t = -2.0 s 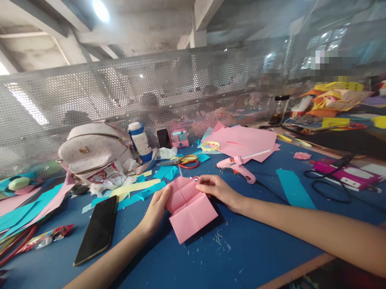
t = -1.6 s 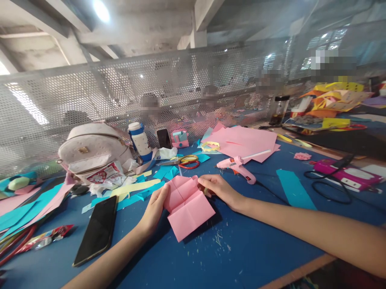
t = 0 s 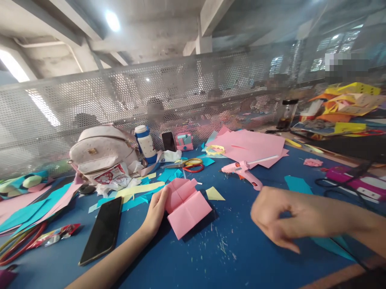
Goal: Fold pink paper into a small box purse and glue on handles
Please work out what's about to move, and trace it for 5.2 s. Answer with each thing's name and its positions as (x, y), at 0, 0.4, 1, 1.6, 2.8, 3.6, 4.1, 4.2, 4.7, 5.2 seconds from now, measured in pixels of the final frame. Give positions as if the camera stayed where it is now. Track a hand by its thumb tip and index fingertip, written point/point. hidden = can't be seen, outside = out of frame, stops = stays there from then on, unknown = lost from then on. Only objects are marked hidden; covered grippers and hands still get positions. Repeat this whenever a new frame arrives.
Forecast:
pink paper box purse: (186, 207) (189, 208) (193, 212) (190, 216) (190, 214) (190, 207) (190, 203) (187, 200) (188, 204) (190, 207)
left hand: (170, 186)/(175, 199) (172, 186)/(174, 201) (189, 227)/(198, 205) (189, 225)/(182, 190) (177, 211)/(179, 198) (182, 209)/(182, 192) (177, 200)/(178, 194) (175, 197)/(176, 194) (174, 196)/(172, 186) (176, 202)/(176, 191)
right hand: (264, 233)/(301, 265) (307, 255)/(301, 270) (203, 192)/(197, 184) (204, 215)/(198, 201) (205, 214)/(197, 204) (203, 208)/(198, 198) (206, 197)/(201, 180) (207, 194)/(202, 175) (206, 195)/(200, 184) (208, 194)/(202, 194)

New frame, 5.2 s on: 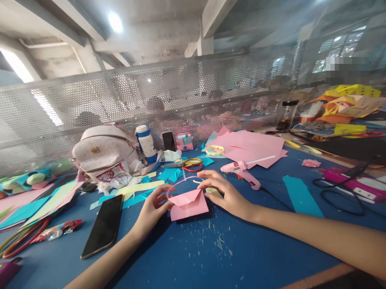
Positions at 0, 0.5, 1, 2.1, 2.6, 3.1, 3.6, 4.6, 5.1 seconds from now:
pink paper box purse: (188, 205) (189, 203) (186, 200) (188, 198) (179, 176) stops
large creased pink paper sheet: (253, 146) (253, 146) (253, 146) (253, 146) (248, 143) (240, 117) (196, 178) (172, 157) (164, 168)
left hand: (174, 199)/(175, 188) (178, 203)/(177, 186) (175, 199)/(172, 183) (176, 187)/(175, 188) (168, 171)/(168, 167) (173, 160)/(157, 138) (164, 144)/(162, 120) (131, 130)/(132, 120) (156, 152)/(161, 138)
right hand: (206, 192)/(200, 191) (207, 196)/(197, 195) (210, 198)/(199, 200) (254, 142)/(254, 135) (245, 138)/(244, 136) (236, 101)/(230, 106) (190, 135)/(173, 127) (195, 105)/(200, 109) (187, 132)/(185, 98)

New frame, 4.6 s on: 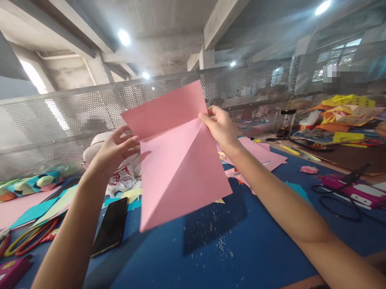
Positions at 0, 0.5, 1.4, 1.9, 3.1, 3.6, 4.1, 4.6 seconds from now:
large creased pink paper sheet: (178, 161) (172, 170) (171, 170) (167, 177) (248, 245) (223, 256) (227, 255) (224, 250)
left hand: (142, 137)/(142, 128) (163, 157)/(166, 145) (157, 146)/(152, 155) (155, 144)/(150, 151) (167, 161)/(177, 169) (192, 216)/(191, 212) (193, 214)/(193, 220) (191, 213)/(194, 219)
right hand: (198, 116)/(202, 119) (190, 139)/(189, 110) (186, 130)/(196, 135) (187, 128)/(195, 134) (185, 178)/(189, 177) (198, 208)/(198, 212) (198, 215)/(200, 217) (196, 212)/(199, 216)

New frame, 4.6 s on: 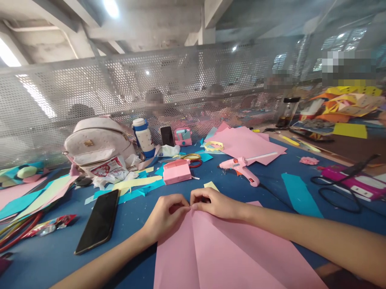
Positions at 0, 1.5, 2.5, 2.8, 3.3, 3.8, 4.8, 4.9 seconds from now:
large creased pink paper sheet: (223, 250) (215, 207) (207, 205) (205, 204) (206, 203) (202, 199) stops
left hand: (187, 207)/(189, 213) (188, 189)/(190, 194) (175, 189)/(167, 197) (175, 191)/(169, 199) (170, 197)/(169, 183) (169, 199)/(177, 189) (169, 198)/(174, 200) (169, 198)/(174, 200)
right hand: (193, 207)/(195, 211) (193, 187)/(193, 191) (203, 208)/(189, 184) (203, 208)/(188, 184) (204, 209)/(189, 184) (204, 207)/(189, 185) (203, 214)/(190, 186) (203, 213)/(190, 187)

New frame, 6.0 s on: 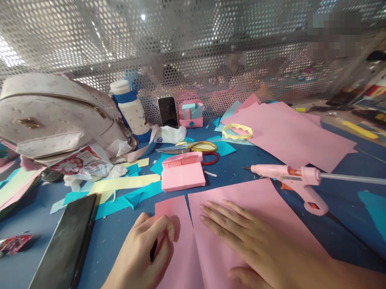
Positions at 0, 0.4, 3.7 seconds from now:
large creased pink paper sheet: (229, 245) (229, 243) (263, 264)
left hand: (168, 233)/(172, 244) (168, 236)/(180, 235) (166, 281)/outside
right hand: (230, 271)/(207, 220) (231, 269)/(207, 219) (231, 259)/(213, 206)

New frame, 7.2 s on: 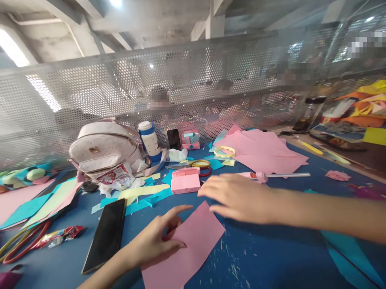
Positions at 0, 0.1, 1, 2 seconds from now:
pink paper strip: (184, 249) (192, 257) (207, 229) (203, 226)
left hand: (186, 243)/(190, 207) (194, 248)/(200, 222) (186, 225)/(197, 210) (195, 236)/(199, 218)

